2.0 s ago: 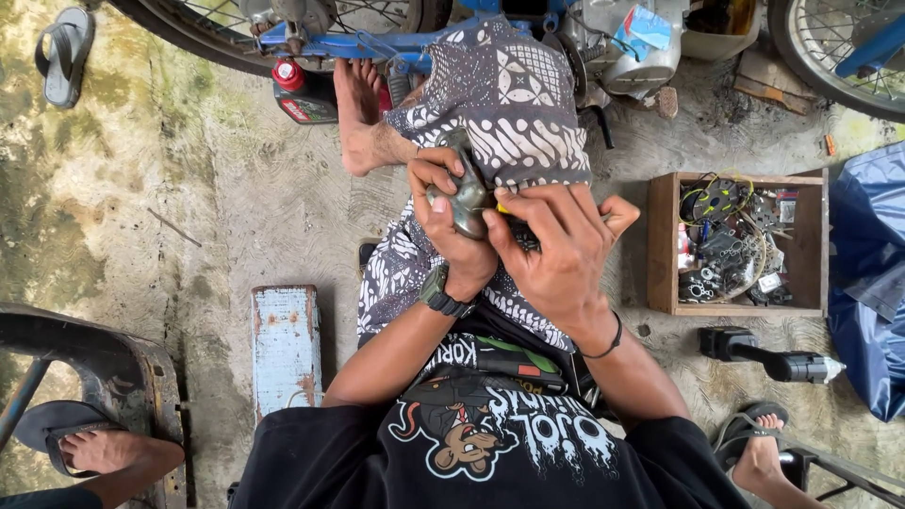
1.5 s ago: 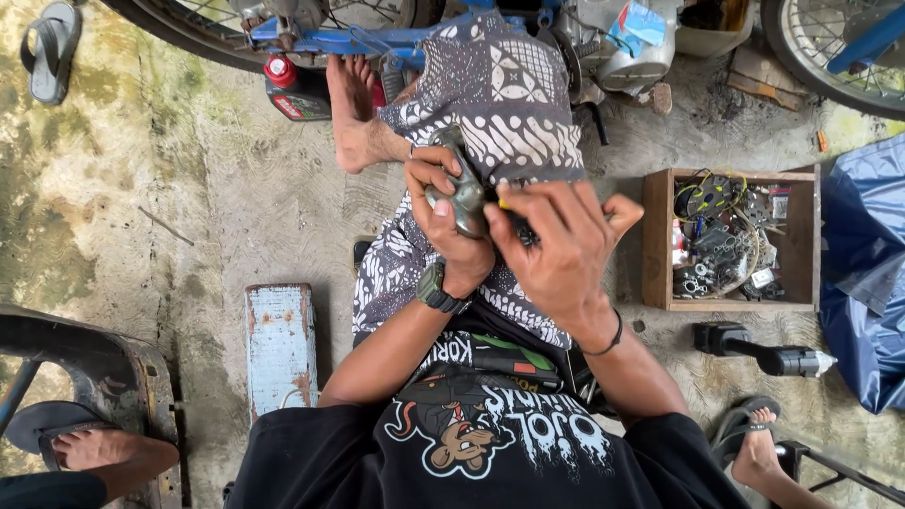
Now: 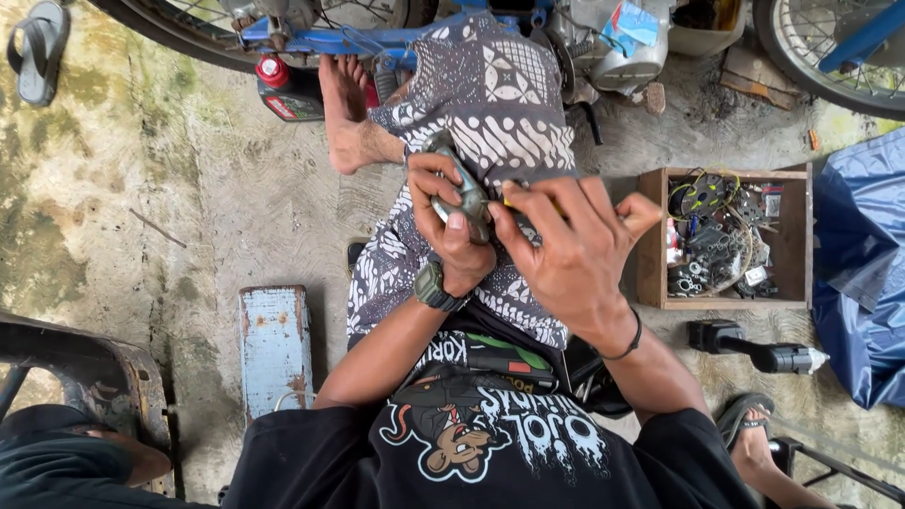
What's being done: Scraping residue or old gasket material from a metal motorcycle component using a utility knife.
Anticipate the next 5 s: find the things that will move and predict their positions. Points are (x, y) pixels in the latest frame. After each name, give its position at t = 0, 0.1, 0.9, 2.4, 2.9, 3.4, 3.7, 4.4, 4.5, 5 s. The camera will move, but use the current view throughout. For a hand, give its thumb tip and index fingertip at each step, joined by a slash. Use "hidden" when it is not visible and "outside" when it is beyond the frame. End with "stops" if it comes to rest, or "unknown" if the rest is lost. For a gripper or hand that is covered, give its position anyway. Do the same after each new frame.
silver metal intake manifold: (464, 191) (465, 191) (461, 196) (457, 203) stops
yellow utility knife: (520, 206) (521, 208) (530, 220) (539, 239) (527, 238) (527, 228) (532, 231) (544, 235) (544, 231) (538, 228)
left hand: (463, 213)/(459, 203) (463, 213)/(459, 203) (462, 236)/(457, 219) (474, 252)/(449, 225) (436, 255)/(447, 232) (451, 257)/(448, 235) (456, 256)/(447, 234) stops
right hand: (492, 202)/(510, 197) (490, 202)/(508, 198) (496, 210)/(515, 212) (496, 235)/(510, 227) (490, 228)/(509, 224) (495, 222)/(512, 216) (496, 224)/(509, 220) (498, 229)/(508, 226) (498, 227)/(509, 226) (496, 222)/(508, 220)

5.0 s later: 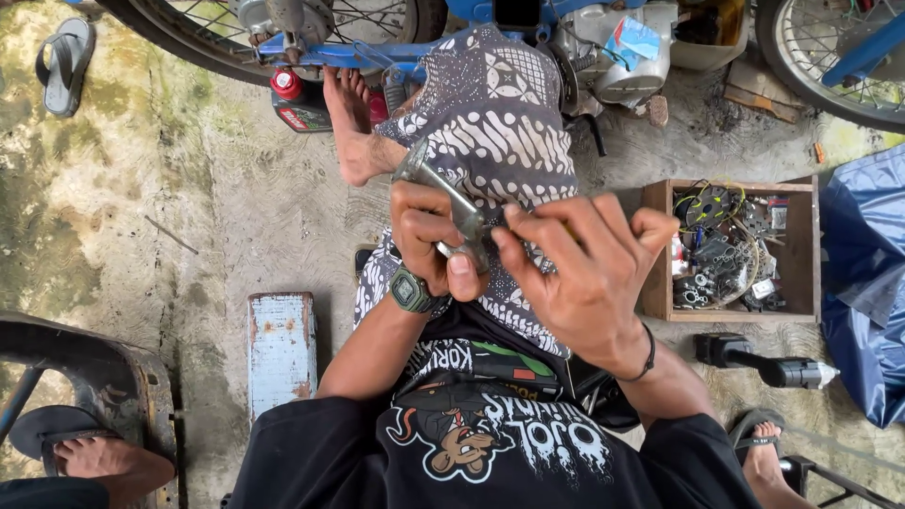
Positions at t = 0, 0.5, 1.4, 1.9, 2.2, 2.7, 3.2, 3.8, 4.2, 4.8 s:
yellow utility knife: (537, 230) (542, 237) (540, 229) (541, 234) (533, 228) (537, 221) (558, 216) (544, 240) (525, 232) (530, 235)
left hand: (462, 253)/(454, 238) (460, 252)/(451, 239) (470, 246)/(455, 236) (473, 246)/(458, 235) (469, 246)/(455, 235) (483, 253)/(466, 240) (469, 252)/(439, 224) (491, 248)/(444, 233) (463, 232)/(379, 157) (477, 229)/(376, 132)
right hand: (497, 224)/(508, 222) (494, 234)/(502, 229) (492, 224)/(503, 218) (496, 228)/(503, 223) (491, 222)/(501, 217) (509, 210)/(524, 217) (525, 207)/(519, 192) (508, 271)/(509, 210) (502, 256)/(496, 212) (497, 265)/(492, 212)

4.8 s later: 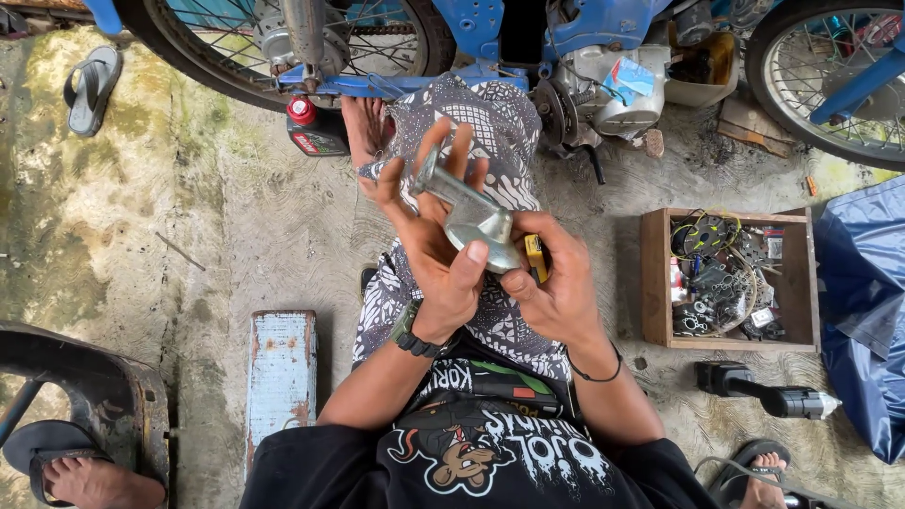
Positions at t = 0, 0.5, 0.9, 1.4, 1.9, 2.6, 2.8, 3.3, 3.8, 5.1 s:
yellow utility knife: (536, 254) (554, 230) (532, 222) (524, 229) (518, 229) (525, 228) (526, 227) (526, 230) (529, 230) (541, 228)
left hand: (487, 247)/(395, 155) (439, 209)/(470, 189) (421, 213)/(462, 173) (427, 198)/(469, 186) (427, 195)/(470, 186) (430, 196)/(471, 182) (431, 199)/(473, 184) (437, 201)/(477, 183) (442, 206)/(480, 186) (466, 216)/(503, 203)
right hand: (505, 281)/(500, 233) (549, 235)/(525, 212) (493, 218)/(509, 210) (492, 218)/(503, 217) (485, 223)/(499, 220) (494, 216)/(507, 212) (496, 214)/(510, 213) (492, 225)/(509, 223) (494, 227)/(509, 223) (519, 219)/(528, 221)

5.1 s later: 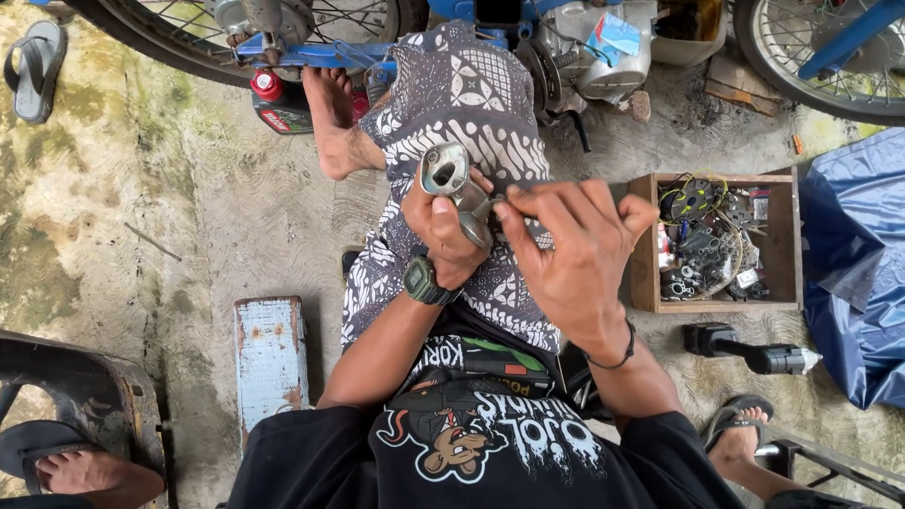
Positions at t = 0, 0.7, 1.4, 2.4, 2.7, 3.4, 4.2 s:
silver metal intake manifold: (458, 192) (464, 198) (466, 201) (473, 204) (472, 204) (470, 207) (445, 197)
yellow utility knife: (520, 204) (535, 213) (530, 217) (535, 224) (535, 223) (532, 223) (504, 212)
left hand: (440, 195)/(479, 179) (447, 205)/(480, 190) (457, 209)/(484, 188) (456, 212)/(484, 188) (454, 213)/(482, 189) (454, 213)/(482, 189) (424, 204)/(456, 168)
right hand: (496, 196)/(506, 197) (498, 200)/(511, 214) (490, 213)/(508, 219) (499, 220)/(517, 231) (501, 212)/(519, 228) (496, 213)/(513, 228) (484, 211)/(495, 210)

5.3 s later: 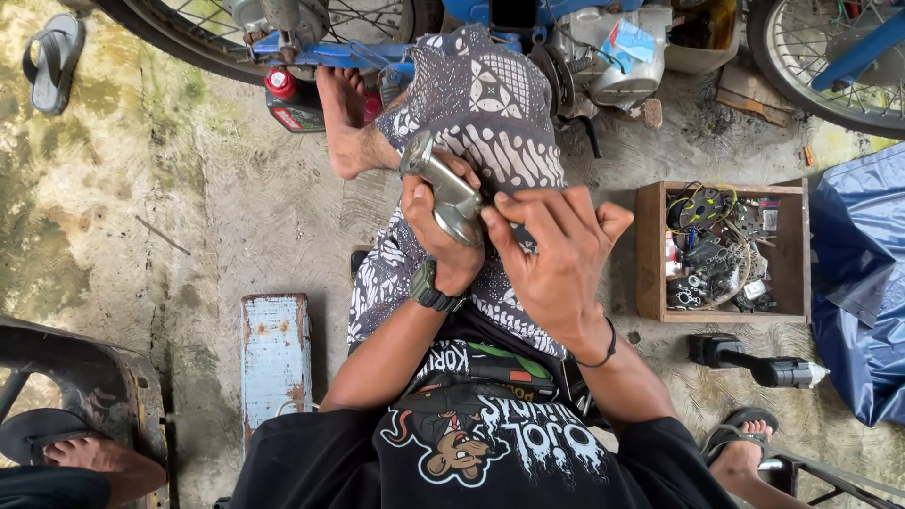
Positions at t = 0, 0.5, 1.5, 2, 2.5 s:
silver metal intake manifold: (448, 189) (449, 190) (438, 183) (434, 177) (435, 175)
yellow utility knife: (512, 211) (516, 206) (523, 211) (505, 228) (512, 224)
left hand: (417, 190)/(460, 165) (418, 190)/(462, 164) (420, 185)/(426, 149) (429, 187)/(380, 152) (428, 191)/(417, 144)
right hand: (486, 207)/(497, 207) (495, 200)/(507, 202) (500, 207)/(505, 186) (470, 219)/(480, 210) (475, 205)/(479, 203)

